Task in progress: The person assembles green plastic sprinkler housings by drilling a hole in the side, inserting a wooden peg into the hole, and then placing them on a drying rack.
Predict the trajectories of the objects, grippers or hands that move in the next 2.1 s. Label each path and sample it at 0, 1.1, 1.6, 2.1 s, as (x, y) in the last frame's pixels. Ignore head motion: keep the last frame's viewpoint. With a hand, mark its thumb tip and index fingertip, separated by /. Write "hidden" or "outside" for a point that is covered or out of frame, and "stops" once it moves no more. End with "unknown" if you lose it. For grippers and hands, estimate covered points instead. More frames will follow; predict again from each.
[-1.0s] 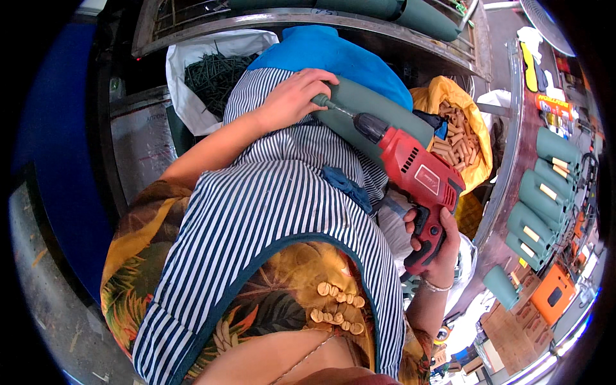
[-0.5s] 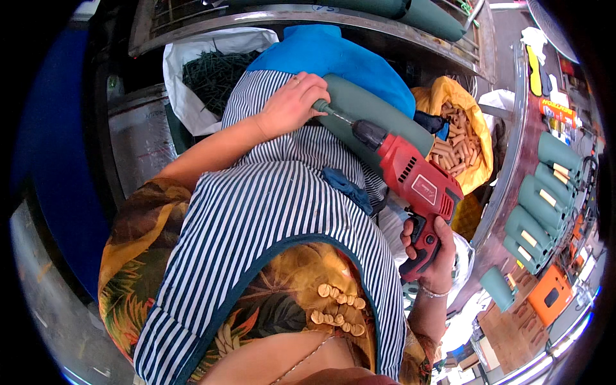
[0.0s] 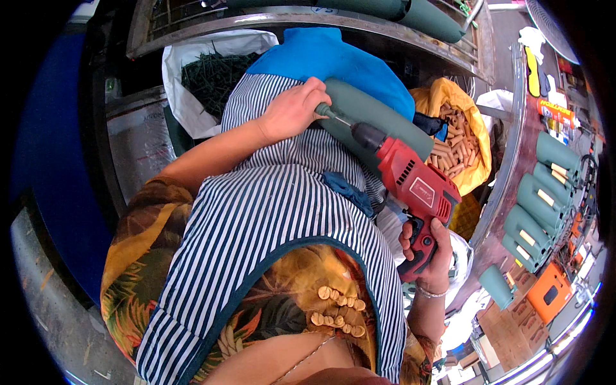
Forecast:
red electric drill: (415, 184) (407, 189) (459, 199) (439, 173)
green plastic sprinkler housing: (373, 118) (380, 124) (380, 124) (397, 119)
left hand: (323, 116)/(326, 99) (322, 115)/(333, 102) (329, 105)/(338, 91) (360, 99)/(367, 86)
right hand: (439, 217)/(415, 209) (427, 228)/(410, 210) (451, 222)/(445, 205) (425, 179)/(433, 187)

